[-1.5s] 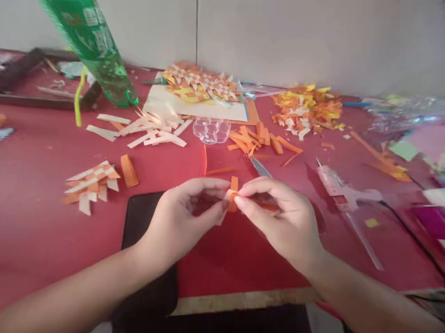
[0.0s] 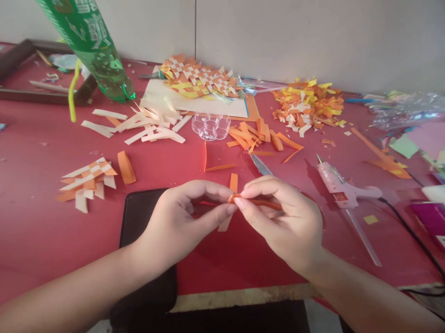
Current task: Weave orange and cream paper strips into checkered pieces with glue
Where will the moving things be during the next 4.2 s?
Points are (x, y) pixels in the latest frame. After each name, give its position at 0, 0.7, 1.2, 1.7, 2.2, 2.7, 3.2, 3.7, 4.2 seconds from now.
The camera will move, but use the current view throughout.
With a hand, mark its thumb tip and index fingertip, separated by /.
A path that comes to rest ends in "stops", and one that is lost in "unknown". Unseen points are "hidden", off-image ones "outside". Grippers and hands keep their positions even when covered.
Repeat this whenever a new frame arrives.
cream paper strip: (227, 215) (228, 213) (228, 215) (226, 217) (222, 218) (225, 211) (237, 215) (235, 203) (239, 205)
orange paper strip: (254, 202) (258, 202) (258, 203) (258, 203) (256, 207) (236, 196) (235, 204) (242, 210) (249, 228)
left hand: (234, 205)/(232, 201) (234, 202)/(233, 203) (232, 203)/(230, 202) (232, 202)/(229, 204) (234, 201)/(226, 214) (220, 188)/(229, 192) (234, 207)/(233, 203) (238, 208)/(235, 208) (238, 209)/(230, 218)
right hand: (239, 201)/(245, 199) (243, 199)/(248, 194) (241, 199)/(247, 196) (241, 201)/(246, 196) (241, 204)/(243, 194) (244, 192)/(245, 191) (244, 197)/(240, 197) (243, 202)/(241, 207) (247, 197)/(247, 206)

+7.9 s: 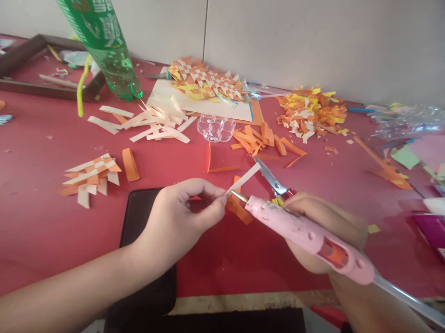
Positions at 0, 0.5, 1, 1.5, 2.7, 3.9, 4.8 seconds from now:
cream paper strip: (233, 188) (232, 188) (238, 201) (235, 191) (238, 194) (236, 197) (234, 197)
orange paper strip: (240, 212) (240, 211) (250, 224) (248, 216) (242, 218) stops
orange paper strip: (236, 185) (236, 185) (236, 185) (236, 185) (276, 192) (267, 188) (265, 190)
pink hot glue gun: hidden hidden (307, 213) (334, 198) (338, 198) stops
left hand: (223, 199)/(223, 205) (224, 199)/(222, 205) (230, 206)/(227, 214) (230, 199)/(226, 204) (230, 201)/(226, 204) (229, 202)/(227, 206) (230, 201)/(229, 207)

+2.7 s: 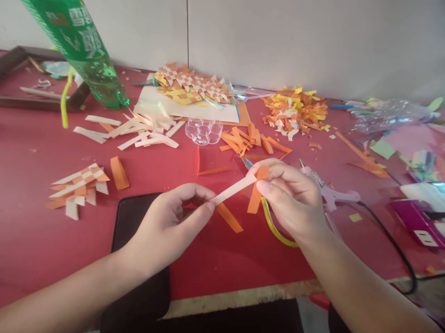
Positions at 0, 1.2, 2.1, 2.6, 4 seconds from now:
orange paper strip: (257, 191) (249, 187) (248, 190) (236, 198) (238, 213)
left hand: (216, 202)/(214, 205) (216, 203)/(215, 207) (217, 202)/(217, 208) (216, 203)/(217, 208) (220, 204)/(222, 209)
right hand: (257, 184)/(263, 188) (248, 189)/(255, 192) (243, 190)/(255, 192) (233, 202)/(240, 201) (230, 208)/(238, 202)

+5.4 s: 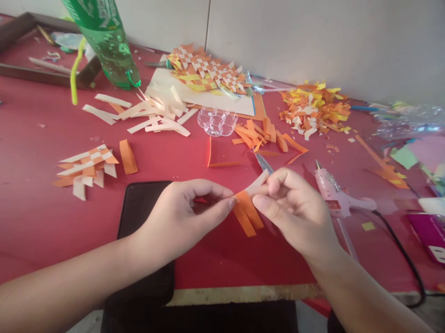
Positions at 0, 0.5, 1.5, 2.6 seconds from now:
cream paper strip: (247, 191) (247, 193) (245, 183) (228, 169)
orange paper strip: (244, 220) (245, 221) (246, 215) (235, 199)
orange paper strip: (250, 210) (252, 215) (248, 200) (243, 191)
left hand: (236, 200)/(235, 204) (236, 205)/(238, 208) (236, 194)/(229, 201) (220, 177)/(218, 189)
right hand: (255, 195)/(275, 198) (243, 194)/(269, 177) (242, 195)/(262, 176) (246, 198)/(263, 179)

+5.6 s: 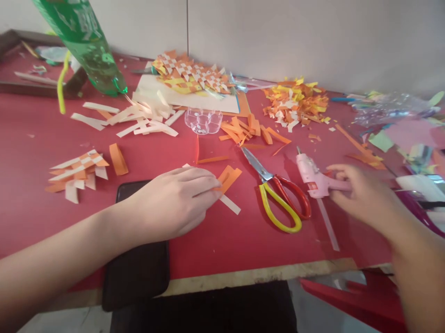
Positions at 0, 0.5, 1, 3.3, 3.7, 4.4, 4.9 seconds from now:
orange paper strip: (198, 162) (198, 162) (198, 162) (198, 162) (198, 160) (206, 172) (214, 183)
pink hot glue gun: (315, 179) hidden hidden (317, 173) (302, 166) stops
left hand: (206, 201)/(219, 199) (209, 203)/(217, 198) (207, 201)/(215, 200) (208, 207)/(218, 201) (207, 206)/(216, 201) (213, 192)/(209, 183) (217, 190)/(214, 184)

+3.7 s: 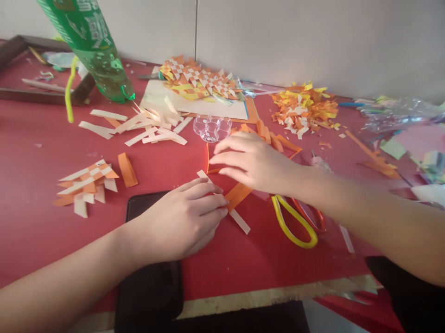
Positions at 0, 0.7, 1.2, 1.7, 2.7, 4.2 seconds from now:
cream paper strip: (225, 203) (234, 216) (233, 212) (225, 202) stops
orange paper strip: (241, 197) (244, 194) (247, 190) (238, 197) stops
orange paper strip: (209, 171) (220, 185) (230, 199) (232, 203) stops
left hand: (220, 221)/(228, 214) (231, 210)/(225, 199) (233, 207)/(230, 199) (217, 210)/(225, 209) (224, 219)/(227, 219) (223, 223)/(232, 218)
right hand: (225, 166)/(217, 165) (236, 204)/(230, 205) (244, 214)/(239, 216) (255, 208)/(242, 209) (245, 214)/(238, 220) (243, 212)/(240, 219)

